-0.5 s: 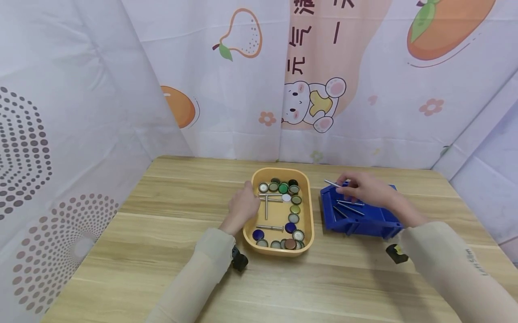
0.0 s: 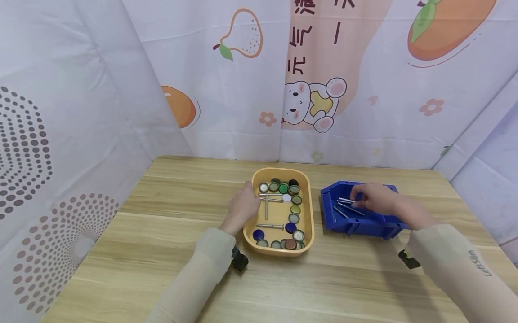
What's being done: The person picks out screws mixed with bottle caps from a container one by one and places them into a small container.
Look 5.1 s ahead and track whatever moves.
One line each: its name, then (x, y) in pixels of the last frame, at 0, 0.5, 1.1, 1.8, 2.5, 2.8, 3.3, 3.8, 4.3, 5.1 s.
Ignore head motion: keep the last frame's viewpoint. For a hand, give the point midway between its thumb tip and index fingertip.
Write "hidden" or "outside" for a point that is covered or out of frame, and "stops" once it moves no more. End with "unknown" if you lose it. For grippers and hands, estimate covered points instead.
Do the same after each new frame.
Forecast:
long silver screw: (350, 201) (355, 213) stops
right hand: (359, 205) (360, 203) (331, 194) (288, 204) (273, 231) (274, 234) (278, 237) (279, 232) (276, 232) (278, 223)

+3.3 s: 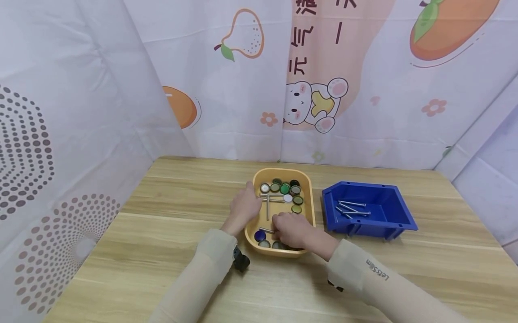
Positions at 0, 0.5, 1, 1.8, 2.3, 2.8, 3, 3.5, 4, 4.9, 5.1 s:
long silver screw: (270, 231) (269, 228) (271, 229) (273, 220) (285, 203) (299, 193) (306, 190) (328, 187) (344, 194) (353, 208) (353, 208)
right hand: (279, 237) (280, 233) (277, 233) (279, 224) (293, 209) (306, 199) (314, 196) (336, 191) (352, 197) (355, 199) (347, 191)

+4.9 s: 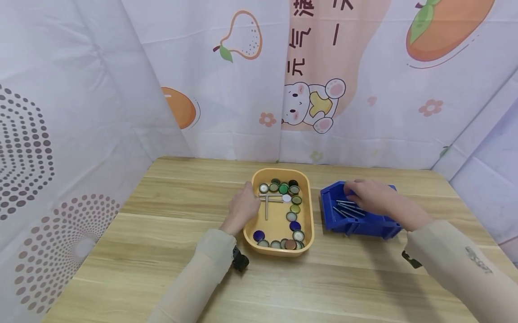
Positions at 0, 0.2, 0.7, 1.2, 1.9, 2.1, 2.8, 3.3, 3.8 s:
long silver screw: (272, 200) (272, 200) (272, 200) (272, 200) (272, 200) (272, 200) (270, 205) (269, 211) (269, 211)
right hand: (352, 198) (345, 191) (307, 178) (284, 197) (274, 202) (274, 205) (282, 206) (283, 215) (280, 213)

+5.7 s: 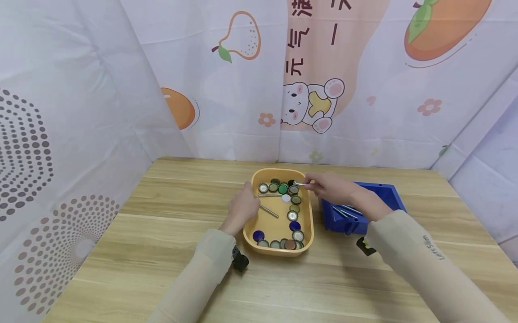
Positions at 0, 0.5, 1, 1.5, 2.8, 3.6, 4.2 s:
long silver screw: (304, 185) (328, 179) (340, 188) (346, 201) hidden (352, 208) (352, 208)
right hand: (311, 189) (334, 184) (348, 192) (353, 203) (286, 192) (270, 204) (277, 210)

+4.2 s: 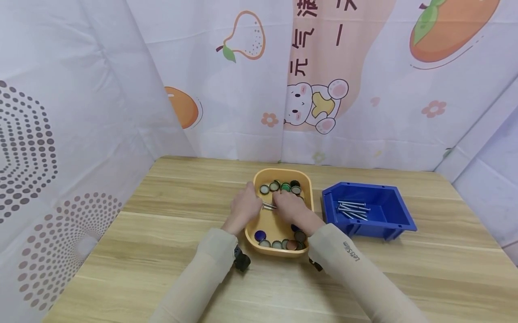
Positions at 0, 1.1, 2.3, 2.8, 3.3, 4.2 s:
long silver screw: (272, 205) (274, 207) (275, 199) (289, 194) (308, 182) (350, 176)
right hand: (279, 210) (285, 213) (280, 206) (294, 200) (315, 187) (356, 181)

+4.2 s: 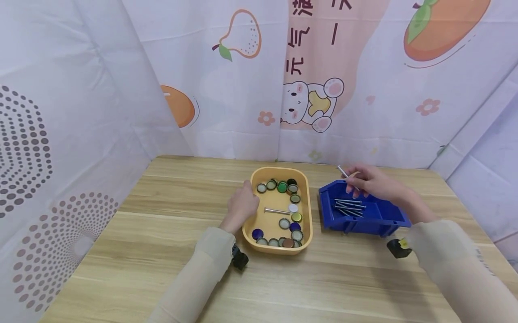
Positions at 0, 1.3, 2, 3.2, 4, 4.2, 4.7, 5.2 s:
long silver screw: (346, 174) (348, 205) stops
right hand: (352, 179) (347, 188) (295, 191) (283, 215) (287, 215) (285, 215) (279, 212) (279, 208)

